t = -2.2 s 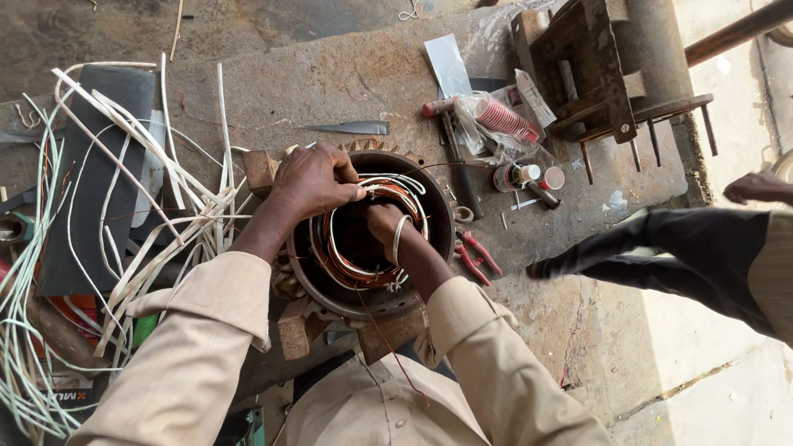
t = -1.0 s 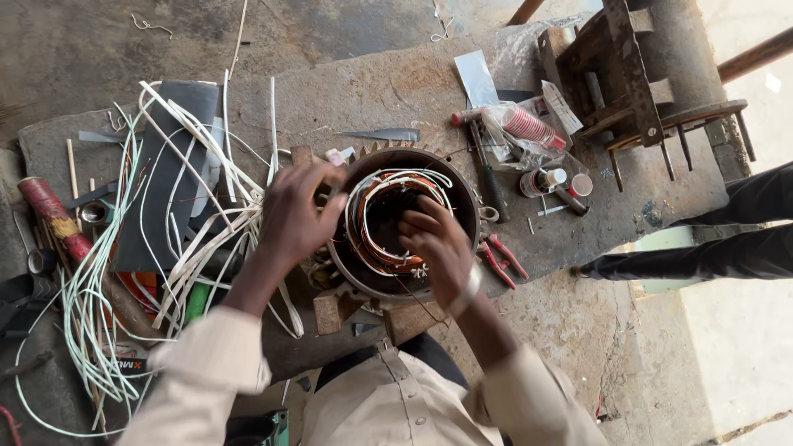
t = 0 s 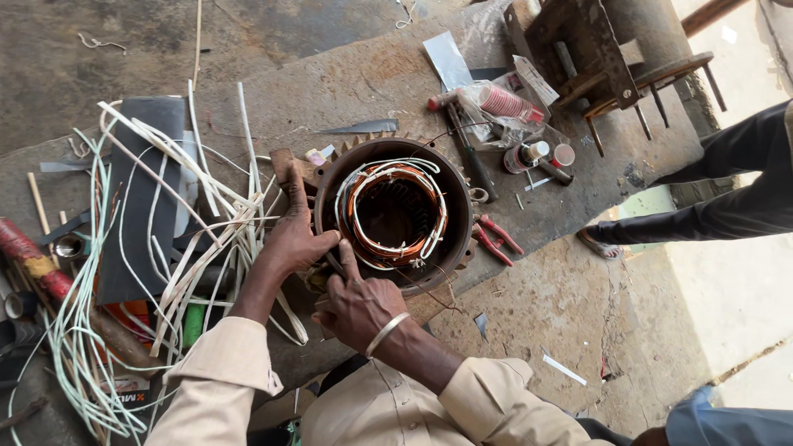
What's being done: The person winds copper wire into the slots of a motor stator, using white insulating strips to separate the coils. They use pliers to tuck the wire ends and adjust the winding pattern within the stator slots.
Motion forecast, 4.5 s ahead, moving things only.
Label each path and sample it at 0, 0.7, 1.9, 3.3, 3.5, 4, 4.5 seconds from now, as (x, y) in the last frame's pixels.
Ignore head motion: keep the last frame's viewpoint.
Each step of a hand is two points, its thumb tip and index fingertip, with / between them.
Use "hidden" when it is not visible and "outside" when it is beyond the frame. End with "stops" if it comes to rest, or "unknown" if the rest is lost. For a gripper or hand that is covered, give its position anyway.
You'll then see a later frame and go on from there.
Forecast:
left hand: (334, 236)/(286, 166) (333, 232)/(278, 162) (334, 235)/(275, 164) (325, 234)/(273, 163) (324, 236)/(275, 162) (322, 245)/(270, 174) (336, 233)/(290, 176)
right hand: (319, 322)/(350, 292) (388, 320)/(414, 311) (454, 219)/(445, 186) (309, 315)/(341, 289) (343, 323)/(375, 318) (386, 323)/(410, 320) (471, 244)/(472, 215)

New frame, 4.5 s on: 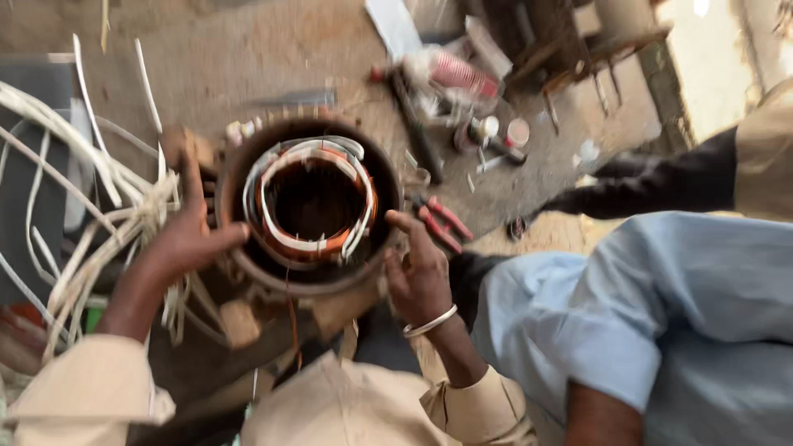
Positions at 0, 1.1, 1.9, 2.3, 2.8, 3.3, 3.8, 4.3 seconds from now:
left hand: (253, 237)/(200, 174) (247, 236)/(179, 155) (246, 237)/(178, 155) (245, 234)/(181, 152) (244, 233)/(184, 151) (246, 234)/(184, 154) (242, 235)/(178, 152) (243, 232)/(176, 151)
right hand: (390, 252)/(391, 221) (290, 328)/(298, 317) (214, 335)/(255, 301) (218, 334)/(254, 301) (209, 327)/(245, 300) (209, 320)/(253, 294) (206, 322)/(248, 295) (251, 329)/(293, 330)

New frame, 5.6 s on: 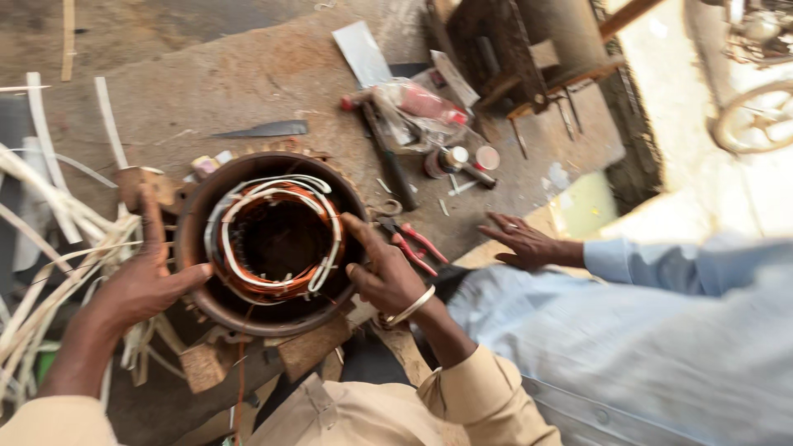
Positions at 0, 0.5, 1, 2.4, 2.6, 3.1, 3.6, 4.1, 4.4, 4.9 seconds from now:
left hand: (214, 267)/(127, 191) (214, 256)/(131, 181) (215, 266)/(142, 188) (334, 335)/(300, 292) (340, 337)/(308, 296) (336, 334)/(305, 297) (327, 334)/(295, 292) (325, 335)/(294, 297) (325, 333)/(295, 296) (323, 327)/(298, 295)
right hand: (351, 270)/(345, 220) (351, 260)/(341, 199) (350, 253)/(330, 200) (356, 277)/(329, 249) (384, 240)/(363, 188) (362, 225)/(340, 176) (314, 214)/(299, 209) (269, 218)/(215, 180) (279, 229)/(218, 191) (274, 262)/(233, 238)

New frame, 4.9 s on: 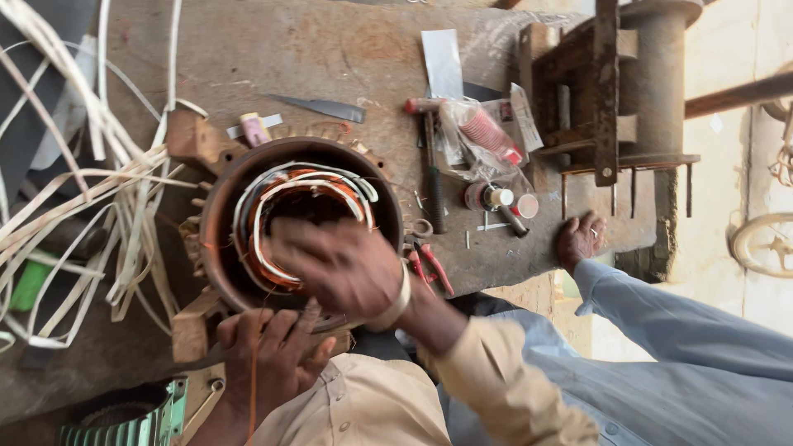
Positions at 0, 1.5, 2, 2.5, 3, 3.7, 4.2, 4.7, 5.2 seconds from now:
thin copper lead wire: (383, 199) (383, 199) (383, 199) (383, 199) (383, 199) (383, 199) (383, 199) (353, 137) (366, 126)
left hand: (329, 341)/(314, 301) (292, 361)/(287, 326) (211, 212)/(213, 197) (272, 185)/(287, 124) (258, 169)/(253, 136) (205, 262)/(201, 233) (262, 226)/(285, 214) (352, 168)/(355, 155) (324, 167)/(326, 148)
right hand: (305, 270)/(275, 238) (331, 219)/(337, 191) (347, 221)/(346, 194) (335, 230)/(330, 200) (336, 227)/(329, 200) (344, 225)/(332, 195) (342, 225)/(330, 203) (350, 222)/(342, 191) (372, 241)/(362, 202)

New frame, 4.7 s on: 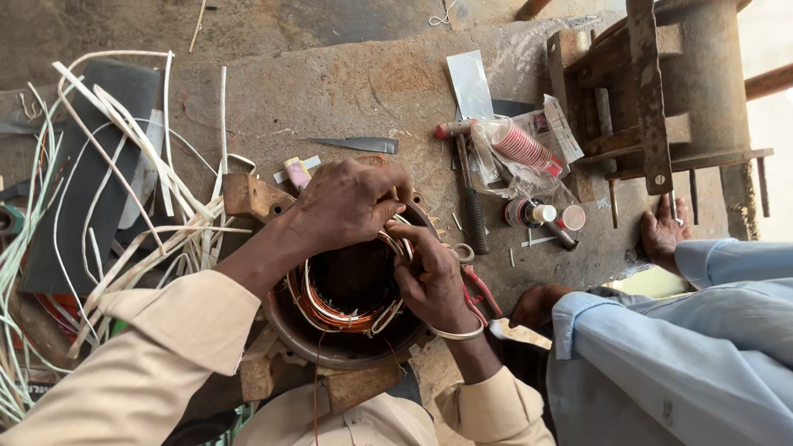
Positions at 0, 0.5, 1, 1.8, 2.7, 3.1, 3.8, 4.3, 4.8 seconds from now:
long copper lead wire: (316, 384) (316, 384) (300, 444) (280, 397) (229, 362) stops
thin copper lead wire: (403, 186) (412, 172) (435, 154) stops
left hand: (401, 210)/(403, 198) (375, 211)/(375, 194) (316, 369)/(326, 358) (356, 388)/(357, 351) (377, 385)/(395, 351) (381, 397)/(392, 348) (394, 393)/(394, 346) (397, 394)/(396, 350) (396, 381)/(398, 353)
right hand: (403, 261)/(394, 232) (425, 276)/(412, 240) (412, 344)/(400, 332) (398, 370)/(383, 353) (441, 308)/(440, 243) (438, 304)/(433, 243) (438, 308)/(429, 247) (449, 306)/(432, 243) (444, 304)/(431, 242)

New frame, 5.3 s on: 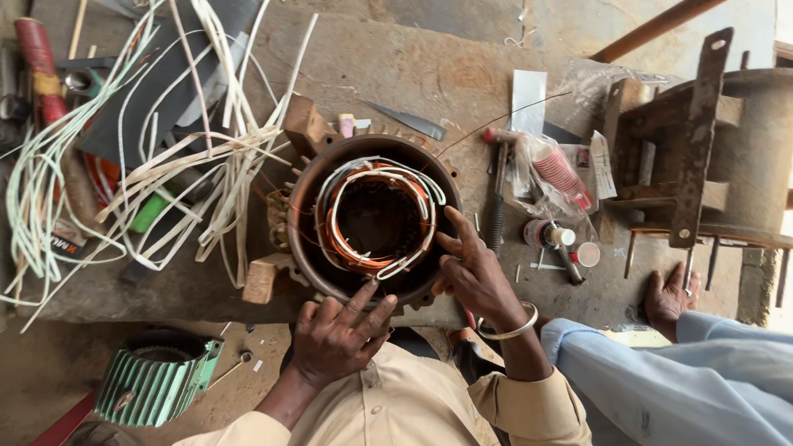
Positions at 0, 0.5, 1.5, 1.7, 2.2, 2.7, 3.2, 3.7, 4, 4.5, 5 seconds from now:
left hand: (388, 325)/(395, 294) (382, 324)/(389, 292) (389, 320)/(398, 292) (386, 319)/(395, 291) (383, 323)/(391, 289) (364, 329)/(379, 284) (310, 291)/(314, 276) (277, 214)/(279, 208) (277, 212)/(291, 206) (275, 210)/(297, 207) (278, 211)/(298, 208)
right hand: (451, 261)/(452, 206) (440, 273)/(422, 245) (447, 270)/(461, 211) (456, 259)/(458, 209) (440, 214)/(427, 174) (435, 226)/(424, 179) (426, 253)/(422, 242) (214, 282)/(252, 249) (215, 282)/(254, 260) (210, 268)/(262, 253) (264, 306)/(294, 310)

